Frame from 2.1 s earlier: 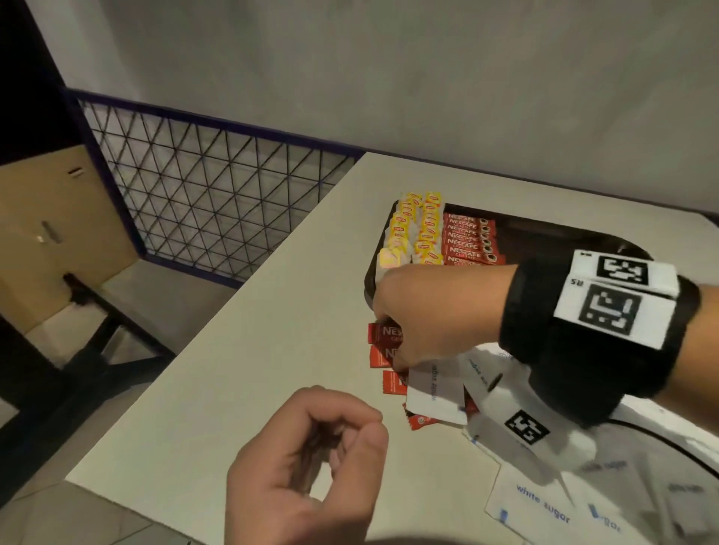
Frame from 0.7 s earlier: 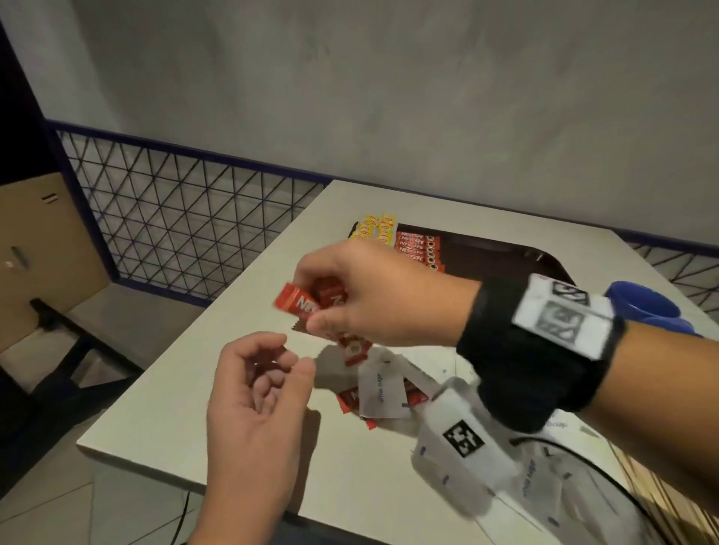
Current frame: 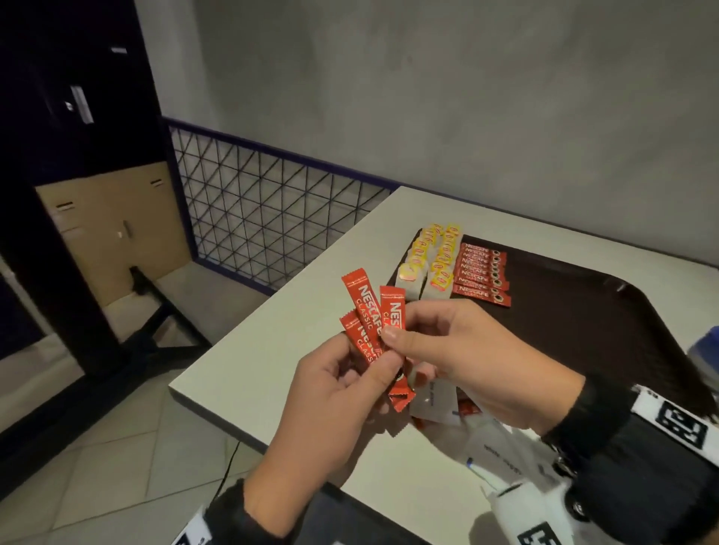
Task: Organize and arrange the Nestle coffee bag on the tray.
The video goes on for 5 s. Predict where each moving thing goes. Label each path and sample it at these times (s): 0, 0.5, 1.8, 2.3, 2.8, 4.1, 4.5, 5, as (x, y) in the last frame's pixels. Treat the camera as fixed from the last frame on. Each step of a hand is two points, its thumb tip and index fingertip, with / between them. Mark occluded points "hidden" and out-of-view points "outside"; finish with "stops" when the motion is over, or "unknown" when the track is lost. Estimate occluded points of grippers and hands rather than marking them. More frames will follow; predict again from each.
red Nescafe sachet bunch: (382, 331) (393, 351) (479, 308) (481, 307) (478, 306) stops
red Nescafe sachet: (368, 352) (367, 366) (361, 382) (362, 383) (365, 382) (358, 384) (351, 386) (365, 383)
left hand: (395, 360)/(401, 344) (378, 349)/(387, 341) (379, 359)/(347, 384) (384, 371)/(341, 395) (396, 381)/(343, 391) (369, 365)/(370, 366) (335, 369)/(325, 394) (371, 365)/(357, 392)
right hand: (388, 331)/(378, 340) (392, 342)/(393, 365) (477, 302)/(476, 293) (475, 304)/(470, 296) (477, 309)/(461, 296) (519, 305)/(512, 306) (512, 326)/(494, 334) (470, 298)/(467, 294)

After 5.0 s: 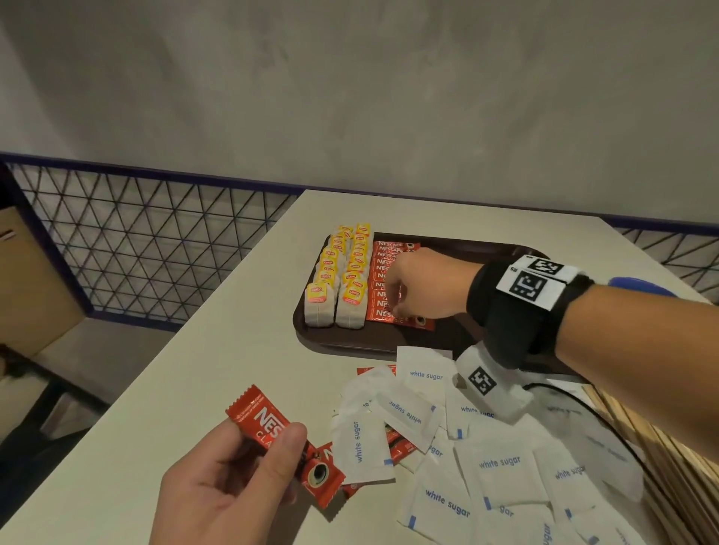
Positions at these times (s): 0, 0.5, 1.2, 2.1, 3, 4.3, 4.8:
red Nescafe sachet: (285, 446) (283, 438) (362, 369) (429, 335) (397, 319) (386, 319) (386, 319)
red Nescafe sachet: (393, 453) (393, 453) (393, 453) (402, 471) (406, 484) (364, 369) (328, 442)
red Nescafe sachet: (327, 454) (327, 454) (327, 454) (365, 431) (379, 464) (322, 442) (293, 448)
white sugar packet: (362, 445) (362, 445) (358, 449) (295, 412) stops
left hand: (288, 422)/(275, 464) (312, 415)/(304, 430) (367, 478)/(342, 424) (386, 508)/(360, 473) (396, 533)/(375, 501) (309, 461)/(273, 406) (327, 488)/(257, 391)
right hand: (389, 307)/(387, 303) (395, 308)/(390, 306) (371, 391)/(377, 396) (433, 356)/(425, 340) (401, 321)/(401, 313) (359, 395)/(348, 415) (322, 447)/(329, 453)

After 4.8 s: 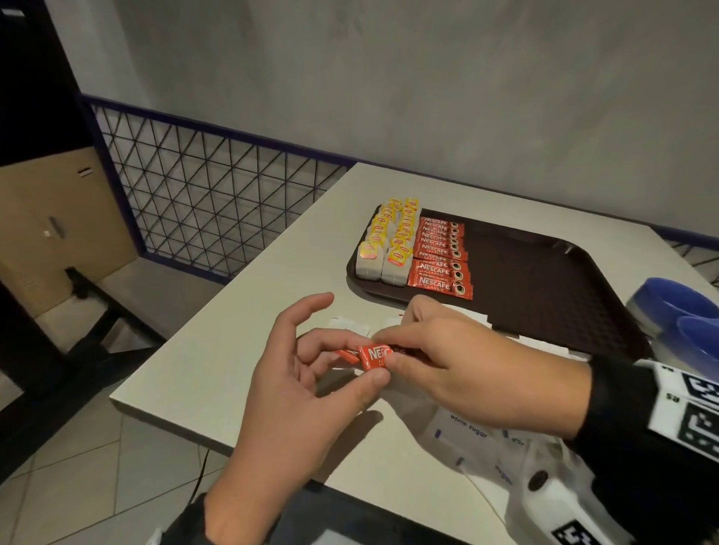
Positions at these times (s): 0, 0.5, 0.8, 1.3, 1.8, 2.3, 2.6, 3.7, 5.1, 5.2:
red Nescafe sachet: (380, 357) (406, 383) (440, 318) (453, 295) (444, 297) (438, 300) (438, 300) (434, 298) (424, 287) (424, 287)
red Nescafe sachet: (351, 357) (376, 370) (405, 302) (428, 286) (432, 287) (438, 290) (438, 290) (433, 288) (427, 276) (427, 276)
left hand: (383, 380)/(338, 300) (366, 384)/(361, 346) (368, 388)/(352, 320) (368, 386)/(357, 339) (364, 388)/(358, 356) (375, 368)/(359, 345) (378, 362)/(368, 346) (374, 360)/(367, 351) (399, 388)/(402, 368) (417, 418)/(415, 370)
right hand: (379, 354)/(379, 366) (387, 384)/(383, 374) (425, 317)/(427, 312) (445, 294)/(446, 285) (435, 296)/(437, 275) (447, 255)/(443, 253) (446, 258)/(442, 252) (438, 294)/(441, 282) (437, 327)/(430, 316) (441, 350)/(428, 333)

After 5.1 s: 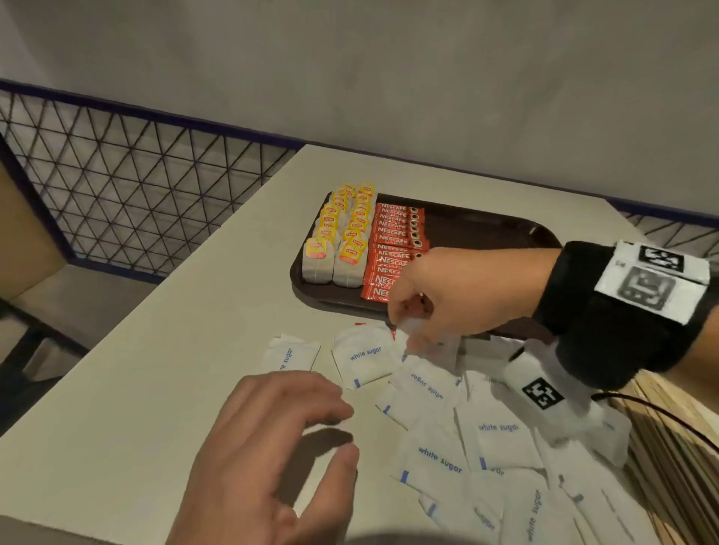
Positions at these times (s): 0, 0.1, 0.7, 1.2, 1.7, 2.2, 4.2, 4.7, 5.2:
red Nescafe sachet: (386, 327) (386, 327) (386, 327) (392, 335) (397, 343) (374, 395) (339, 324) (409, 305) hidden
white sugar packet: (365, 354) (365, 354) (365, 354) (371, 370) (367, 386) stops
left hand: (352, 446)/(356, 416) (379, 479)/(375, 409) (389, 455)/(355, 387) (386, 475)/(360, 416) (377, 468)/(356, 433) (353, 432)/(355, 422) unknown
right hand: (401, 343)/(392, 330) (407, 371)/(391, 349) (387, 341)/(393, 341) (384, 374)/(389, 350) (406, 354)/(405, 344) (394, 391)/(390, 370) (347, 341)/(336, 343) (410, 304)/(405, 298) unknown

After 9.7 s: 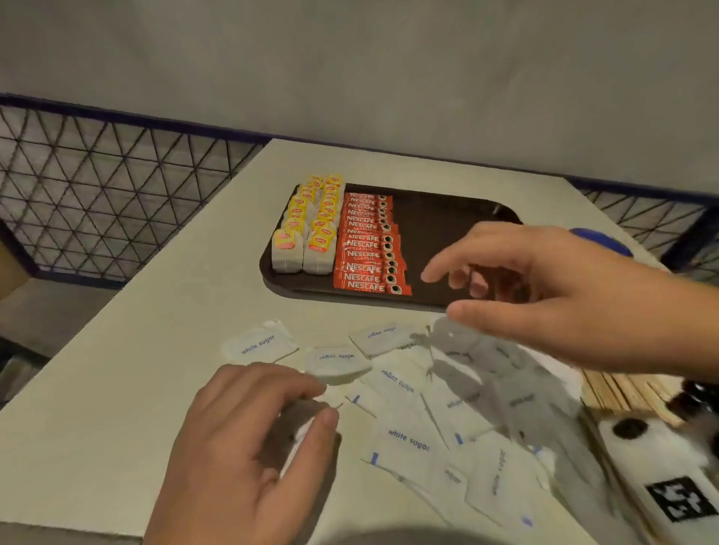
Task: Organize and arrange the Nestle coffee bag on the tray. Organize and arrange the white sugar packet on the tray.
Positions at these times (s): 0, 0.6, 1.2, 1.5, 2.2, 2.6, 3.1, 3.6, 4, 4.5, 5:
white sugar packet: (391, 388) (391, 388) (412, 383) (435, 395) (463, 417) (451, 410) (479, 412) (480, 414) (481, 413) (506, 441) hidden
white sugar packet: hidden hidden (544, 429) (557, 447) (543, 447) (508, 441) (520, 450) (519, 451) (518, 449) (544, 479) hidden

